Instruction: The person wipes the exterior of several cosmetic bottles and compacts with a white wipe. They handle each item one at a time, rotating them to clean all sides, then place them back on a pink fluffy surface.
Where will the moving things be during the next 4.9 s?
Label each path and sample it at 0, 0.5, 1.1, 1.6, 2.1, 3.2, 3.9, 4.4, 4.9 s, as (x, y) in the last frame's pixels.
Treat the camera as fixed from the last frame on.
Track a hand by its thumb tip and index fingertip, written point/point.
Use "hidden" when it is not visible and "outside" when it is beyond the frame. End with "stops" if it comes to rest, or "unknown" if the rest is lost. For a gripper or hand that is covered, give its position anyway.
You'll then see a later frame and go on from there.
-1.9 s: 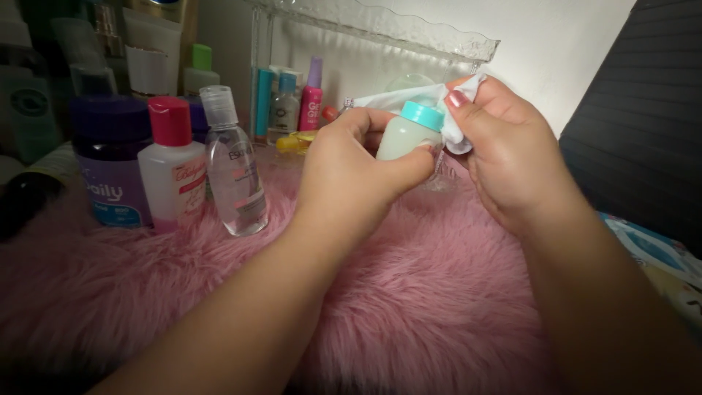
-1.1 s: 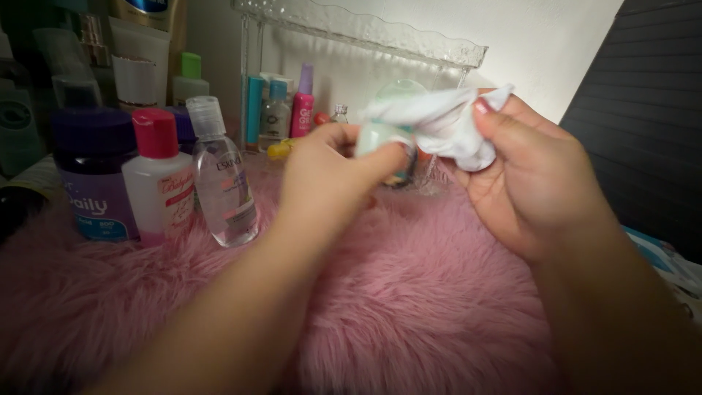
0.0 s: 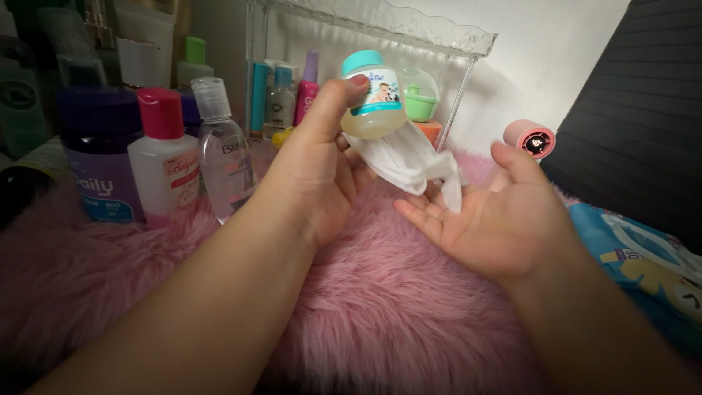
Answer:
small pale jar with teal lid: (372, 95) (414, 113) (418, 130) (407, 127) (407, 133) (406, 132) (425, 117) (373, 136) (292, 208)
white wipe: (406, 160) (406, 175) (481, 127) (447, 142) (414, 104) (421, 95) (442, 176) (438, 190) (447, 203)
left hand: (354, 88)/(375, 95) (408, 111)/(415, 118) (433, 140)/(421, 116) (417, 118)/(412, 125) (428, 143)/(409, 138) (432, 148)/(409, 130) (444, 140)/(424, 85) (397, 175)/(378, 97) (271, 215)/(253, 188)
right hand: (478, 144)/(426, 140) (449, 167)/(423, 154) (506, 101)/(482, 87) (460, 114)/(432, 96) (427, 108)/(406, 106) (437, 104)/(417, 92) (459, 139)/(439, 125) (459, 173)/(441, 159) (471, 185)/(442, 177)

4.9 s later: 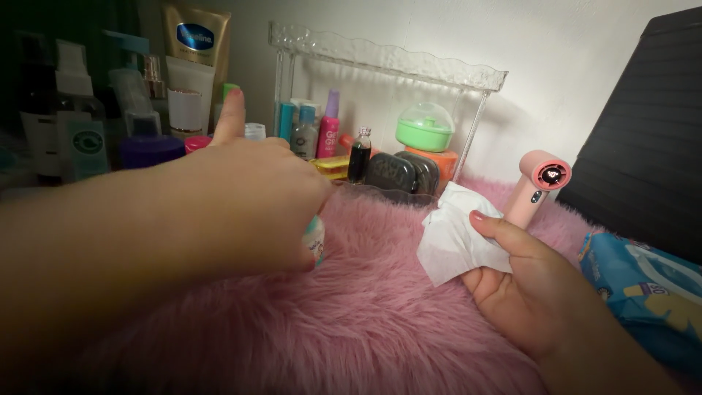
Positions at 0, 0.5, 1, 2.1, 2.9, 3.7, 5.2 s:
small pale jar with teal lid: (313, 241) (290, 235) stops
white wipe: (458, 235) (453, 238) (454, 233) (443, 188) (429, 160) (367, 101) (422, 124)
dark translucent case with leopard-print contents: (391, 173) (391, 173) (391, 173) (398, 152) (360, 78) (333, 119) (379, 156)
left hand: (294, 249)/(279, 225) (351, 155)/(315, 133) (329, 161)/(301, 150) (369, 152)/(379, 133) (342, 37)/(347, 59) (287, 99)/(349, 81) (330, 128)/(388, 118)
right hand: (480, 218)/(454, 210) (476, 216)/(449, 211) (478, 204)/(444, 206) (471, 170)/(454, 167) (457, 134)/(436, 128) (394, 141)/(384, 82) (434, 168)/(425, 117)

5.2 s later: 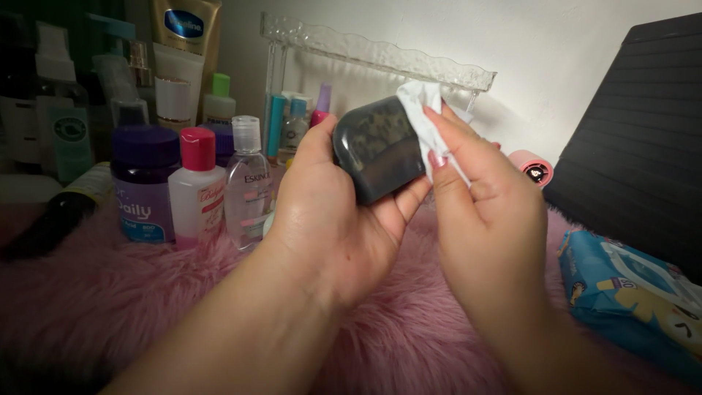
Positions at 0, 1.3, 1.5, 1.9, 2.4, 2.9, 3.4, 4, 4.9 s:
white wipe: (423, 118) (486, 151) (443, 150) (447, 140) (429, 129) (403, 136) (404, 133) (406, 139) (376, 178)
dark translucent case with leopard-print contents: (380, 148) (385, 162) (380, 160) (395, 165) (409, 179) (402, 187) (402, 183) (404, 187) (362, 190)
left hand: (331, 119)/(390, 111) (324, 136)/(383, 130) (318, 131)/(384, 132) (344, 119)/(396, 128) (338, 121)/(403, 140) (340, 117)/(408, 139) (342, 114)/(401, 139) (341, 117)/(395, 144) (293, 113)/(405, 149)
right hand: (434, 162)/(427, 112) (511, 140)/(491, 118) (462, 163)/(445, 142) (454, 148)/(431, 118) (447, 130)/(420, 143) (429, 154)/(405, 136) (426, 147)/(404, 128) (426, 147)/(402, 135) (402, 216)/(365, 184)

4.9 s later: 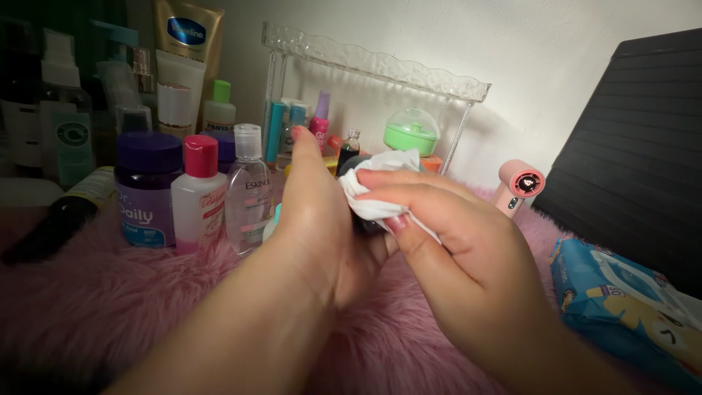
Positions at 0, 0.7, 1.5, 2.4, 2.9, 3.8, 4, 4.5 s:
white wipe: (376, 187) (415, 216) (464, 206) (517, 172) (495, 179) (531, 143) (442, 131) (467, 169)
dark translucent case with leopard-print contents: (362, 197) (374, 181) (379, 176) (406, 154) (450, 190) (428, 180) (428, 184) (422, 177)
left hand: (297, 123)/(403, 159) (288, 130)/(397, 153) (349, 138)/(363, 145) (362, 125)/(379, 134) (415, 152)/(437, 165) (398, 127)/(439, 162) (415, 121)/(451, 154) (394, 123)/(440, 158)
right hand: (400, 223)/(366, 193) (448, 260)/(417, 236) (487, 206)/(461, 178) (566, 140)/(526, 122) (480, 211)/(487, 166) (527, 124)/(527, 94) (458, 139)/(433, 115) (470, 163)/(446, 147)

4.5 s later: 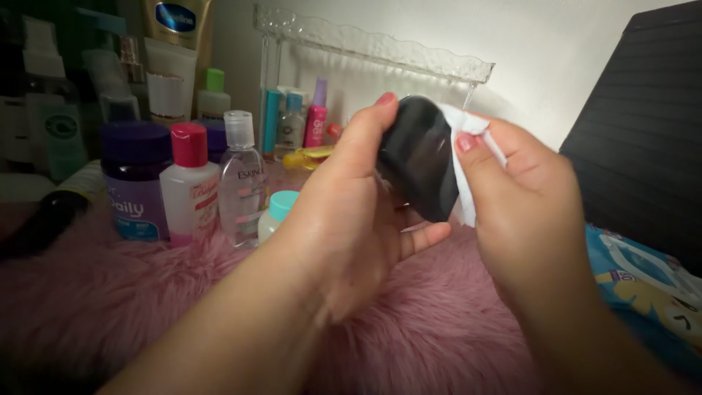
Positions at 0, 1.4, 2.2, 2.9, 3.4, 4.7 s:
white wipe: (465, 148) (448, 178) (398, 142) (404, 168) (396, 144) (447, 179)
dark translucent case with leopard-print contents: (418, 157) (358, 128) (376, 163) (355, 137) (362, 129) (402, 138)
left hand: (387, 99)/(436, 138) (315, 78)/(394, 122) (350, 100)/(404, 138) (314, 87)/(387, 136) (346, 90)/(420, 133) (367, 80)/(414, 123)
right hand: (469, 141)/(443, 126) (455, 153)/(446, 128) (407, 144)/(385, 121) (413, 173)/(392, 146) (422, 172)/(400, 133) (449, 146)/(431, 128)

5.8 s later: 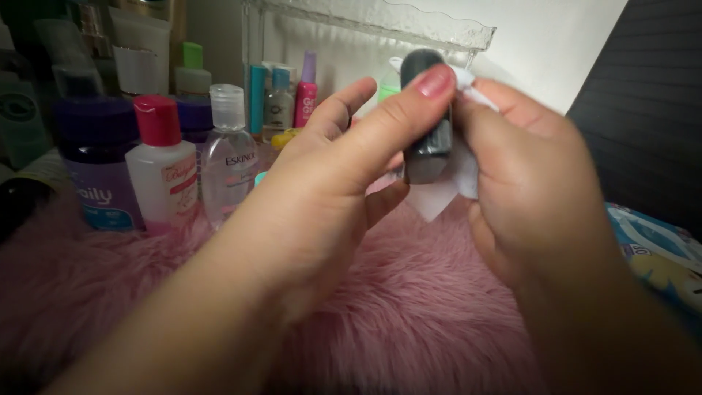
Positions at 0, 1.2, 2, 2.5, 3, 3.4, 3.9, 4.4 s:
white wipe: (455, 165) (458, 255) (486, 216) (484, 214) (488, 214) (488, 211) (475, 221) (479, 85)
dark translucent case with leopard-print contents: (427, 118) (451, 139) (382, 230) (361, 237) stops
dark translucent case with brown contents: hidden hidden (417, 136) (408, 143) (410, 140) (428, 103) (420, 92) (400, 111)
left hand: (427, 79)/(378, 86) (475, 216)/(450, 39) (373, 276)/(378, 195) (405, 143)/(412, 128) (385, 140)/(402, 127) (388, 110)/(407, 83) (429, 95)/(411, 71) (387, 61)/(408, 79)
right hand: (464, 100)/(416, 89) (464, 212)/(425, 202) (508, 201)/(473, 191) (508, 193)/(475, 183) (511, 199)/(477, 199) (498, 213)/(466, 190) (492, 213)/(462, 203) (474, 106)/(469, 67)

